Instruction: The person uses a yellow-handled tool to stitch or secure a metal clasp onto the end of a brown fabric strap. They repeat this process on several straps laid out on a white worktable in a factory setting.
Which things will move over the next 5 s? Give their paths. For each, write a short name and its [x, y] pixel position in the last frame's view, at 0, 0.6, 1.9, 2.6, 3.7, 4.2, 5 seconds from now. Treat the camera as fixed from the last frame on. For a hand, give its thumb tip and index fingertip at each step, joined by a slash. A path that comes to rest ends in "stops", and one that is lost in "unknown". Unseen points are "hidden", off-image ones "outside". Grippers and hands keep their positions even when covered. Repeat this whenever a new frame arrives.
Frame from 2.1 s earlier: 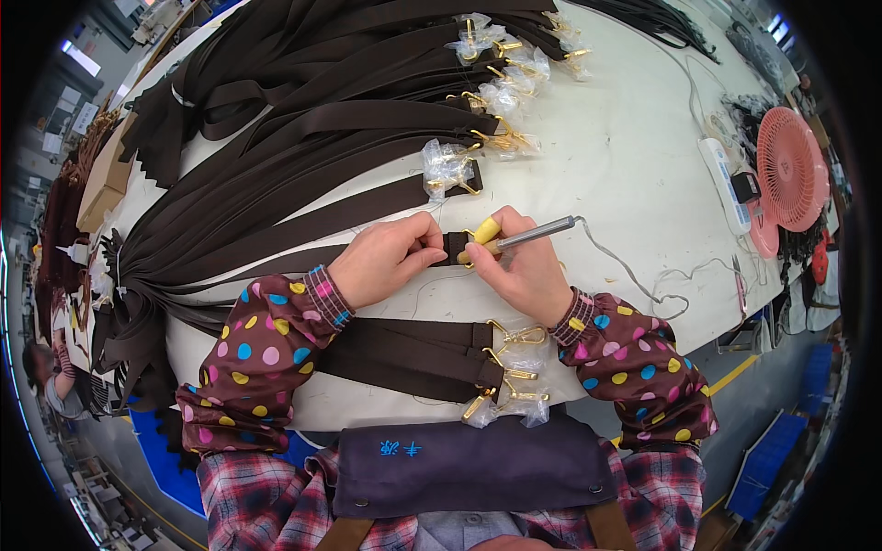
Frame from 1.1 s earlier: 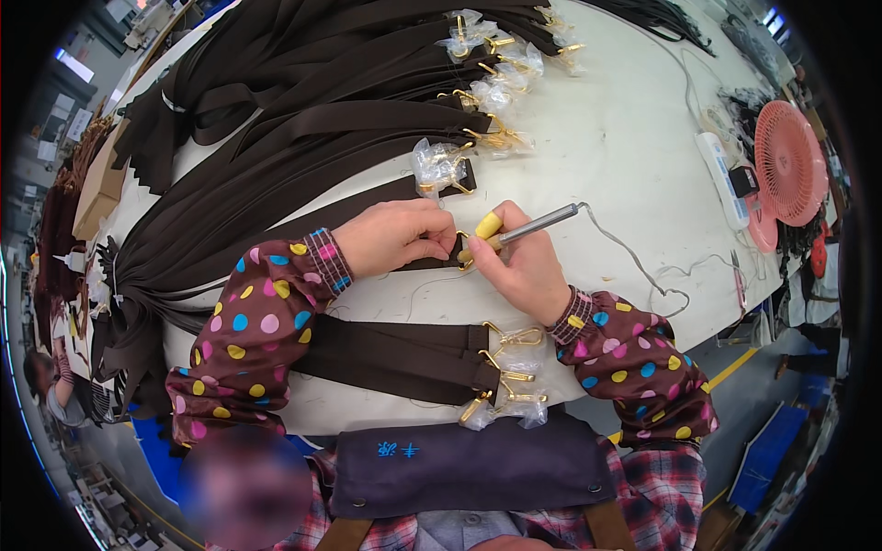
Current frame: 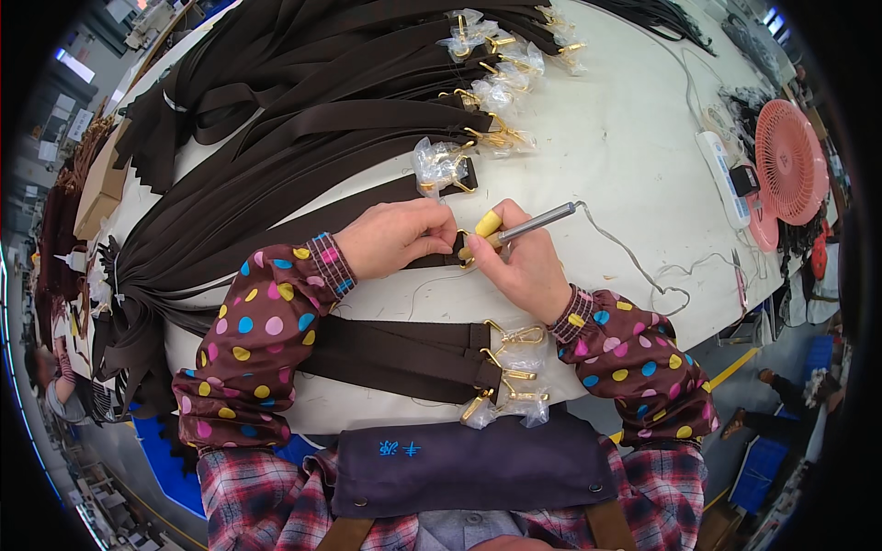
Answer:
corded metal tool with yellow grip: [524, 227] [523, 229] [539, 217] [522, 225] [534, 225] [533, 258] [448, 206]
brown strap with gold clasp: [438, 258] [439, 264] [445, 267] [436, 266] [429, 262] [457, 277] [414, 327]
left hand: [445, 249]/[441, 242] [437, 239]/[429, 237] [455, 247]/[446, 232] [448, 233]/[434, 231] [426, 211]/[414, 209] [472, 266]/[449, 251] [388, 229]/[379, 199]
right hand: [468, 241]/[484, 236] [464, 240]/[482, 232] [485, 216]/[502, 216] [469, 233]/[487, 230] [480, 231]/[491, 225] [509, 269]/[504, 246] [436, 209]/[429, 186]

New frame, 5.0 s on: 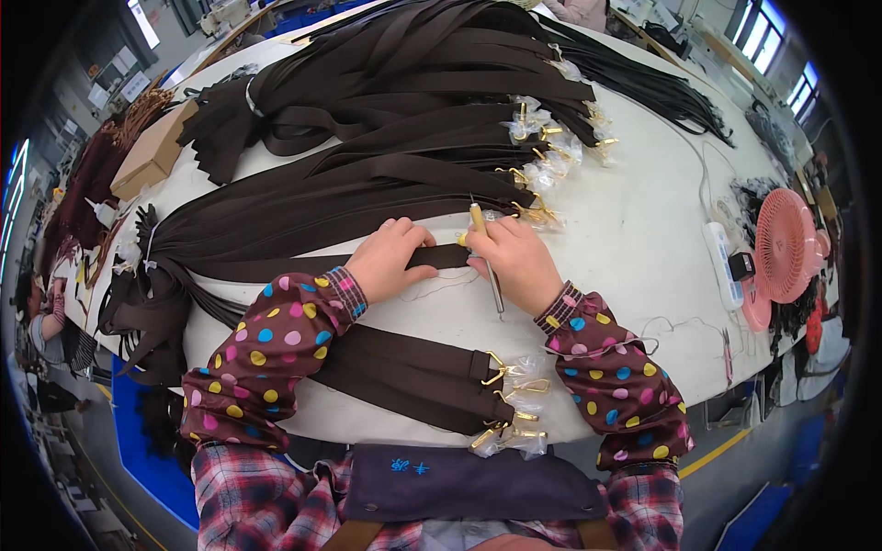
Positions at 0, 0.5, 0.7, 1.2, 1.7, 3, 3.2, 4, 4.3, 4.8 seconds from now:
corded metal tool with yellow grip: [489, 264] [581, 307] [563, 308] [579, 310] [568, 288] stops
brown strap with gold clasp: [438, 256] [472, 302] [476, 298] [502, 295] [497, 299] [493, 301] stops
left hand: [432, 275]/[429, 247] [436, 318]/[438, 292] [441, 317]/[444, 291] [487, 313]/[486, 299] [488, 304]/[484, 295] [484, 310]/[486, 299] [484, 305]/[486, 297] [488, 295]/[486, 286] [489, 294]/[487, 285] [489, 287]/[485, 280]
right hand: [478, 266]/[479, 245] [555, 304]/[563, 291] [541, 309]/[546, 295] [544, 293]/[540, 280] [517, 294]/[534, 291] [513, 297]/[529, 294] [513, 297]/[529, 295] [515, 290]/[530, 289] stops

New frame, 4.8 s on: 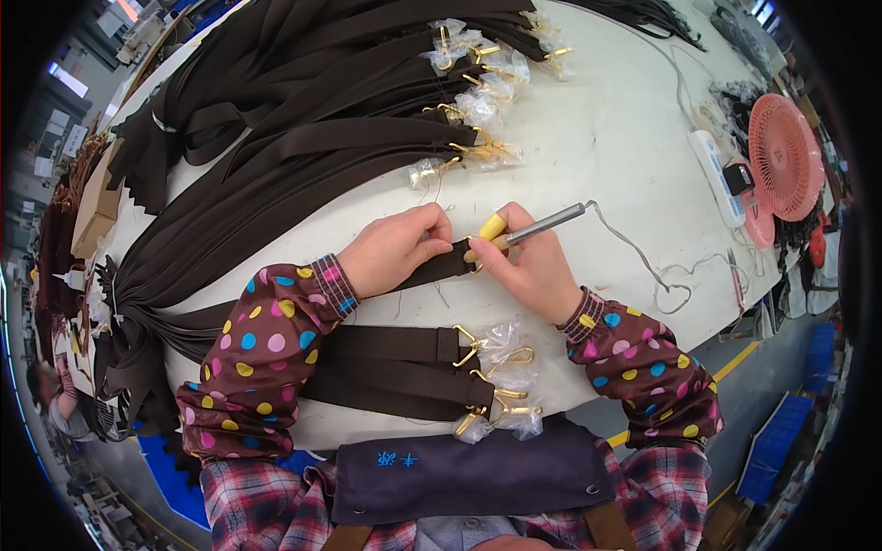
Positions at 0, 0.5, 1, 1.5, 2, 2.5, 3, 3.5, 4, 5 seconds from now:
corded metal tool with yellow grip: [531, 229] [523, 222] [520, 221] [521, 221] [520, 221] [556, 210] [539, 245] [533, 256] [539, 264] [535, 248]
brown strap with gold clasp: [444, 263] [441, 264] [440, 264] [439, 266] [441, 262] [463, 252] [470, 247] [446, 246] [458, 262] [456, 265]
left hand: [444, 247]/[438, 239] [444, 238]/[438, 233] [443, 238]/[435, 233] [440, 243]/[433, 237] [448, 240]/[438, 234] [465, 217]/[449, 206] [479, 224]/[458, 210] [430, 266]/[420, 246] [444, 282]/[442, 261] [449, 272]/[437, 267]
right hand: [472, 244]/[491, 238] [470, 232]/[491, 228] [470, 232]/[491, 226] [468, 235]/[484, 229] [473, 232]/[489, 227] [519, 211]/[515, 208] [518, 248]/[510, 226] [505, 248]/[505, 239] [488, 254]/[479, 228] [479, 261]/[497, 253]

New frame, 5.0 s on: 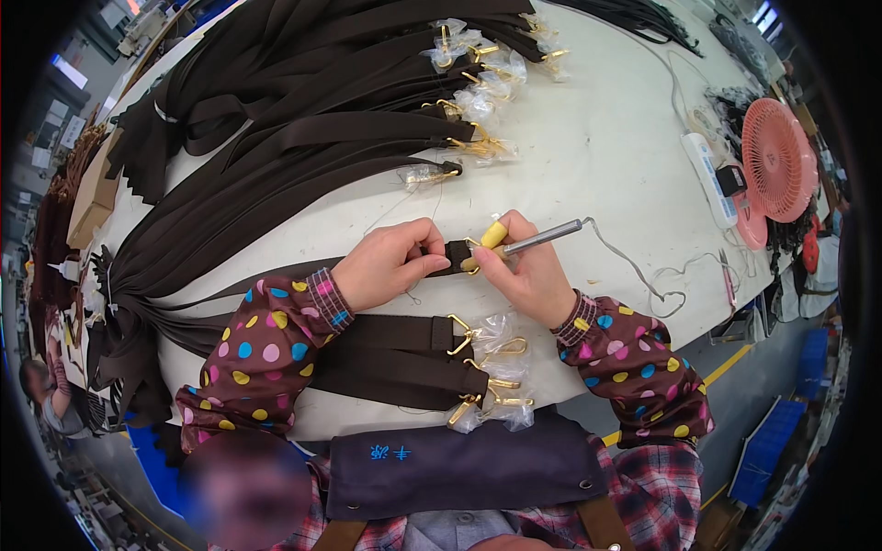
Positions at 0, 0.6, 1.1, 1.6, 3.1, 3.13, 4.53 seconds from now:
left hand: [444, 265]/[432, 260] [444, 262]/[432, 258] [445, 232]/[437, 232] [445, 229]/[437, 230] unknown
right hand: [474, 253]/[492, 246] [472, 254]/[493, 245] [479, 232]/[496, 229] [476, 231]/[493, 228] [479, 251]/[495, 243] [479, 251]/[495, 243] [471, 238]/[487, 232]

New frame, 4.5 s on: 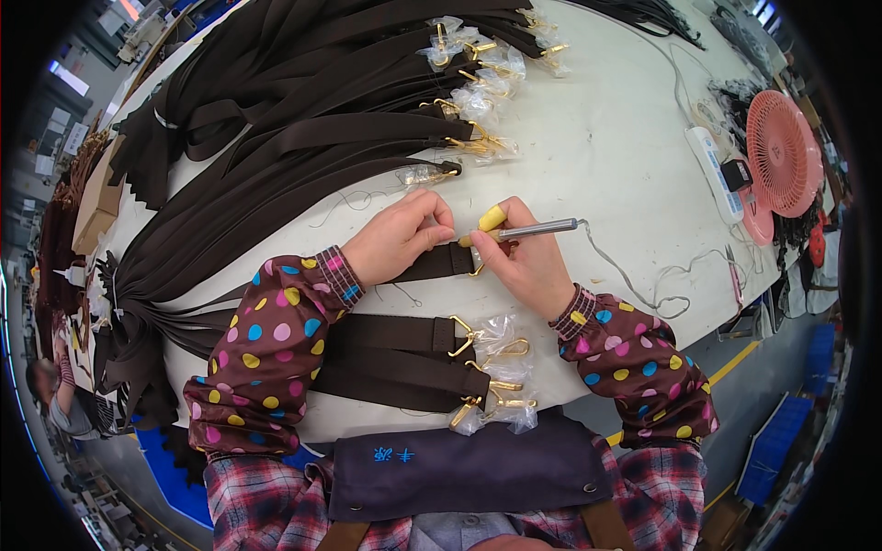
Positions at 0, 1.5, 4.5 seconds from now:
corded metal tool with yellow grip: [521, 231] [556, 247] [540, 230]
brown strap with gold clasp: [438, 262] [422, 313] [422, 313]
brown strap with gold clasp: [383, 165] [437, 217] [467, 245]
left hand: [448, 233]/[442, 227] [432, 213]/[416, 216] [459, 238]/[450, 236]
right hand: [472, 238]/[488, 231] [512, 245]/[517, 216] [489, 241]/[506, 235]

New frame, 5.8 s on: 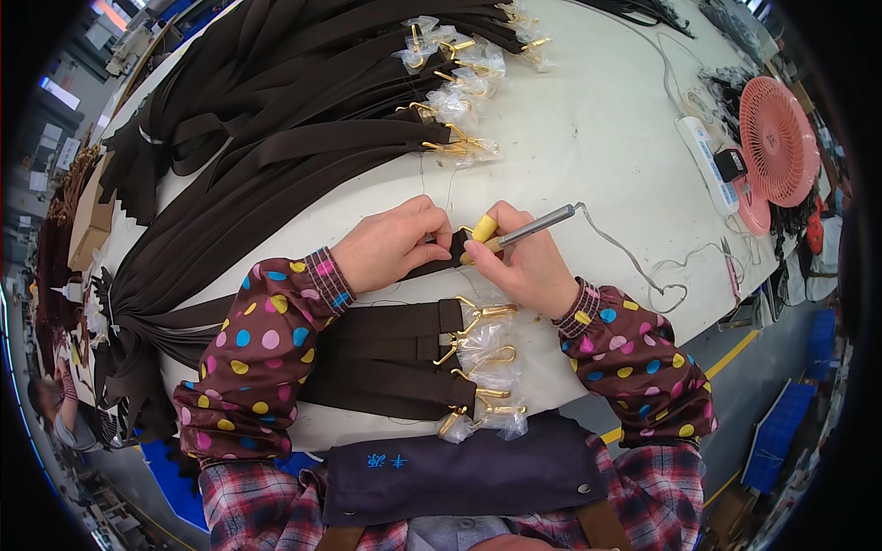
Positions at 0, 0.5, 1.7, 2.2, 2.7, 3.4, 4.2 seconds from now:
corded metal tool with yellow grip: [524, 231] [528, 228] [524, 224] [518, 226] [516, 226] [542, 220] [548, 227]
left hand: [442, 256]/[438, 242] [444, 249]/[436, 236] [440, 245]/[435, 232] [441, 239]/[433, 233] [440, 239]/[432, 233] [434, 268]/[416, 238] [455, 261]/[446, 239]
right hand: [466, 249]/[486, 239] [468, 245]/[487, 238] [468, 234]/[486, 229] [463, 237]/[484, 230] [461, 237]/[484, 229] [483, 223]/[500, 219] [490, 233]/[505, 225]

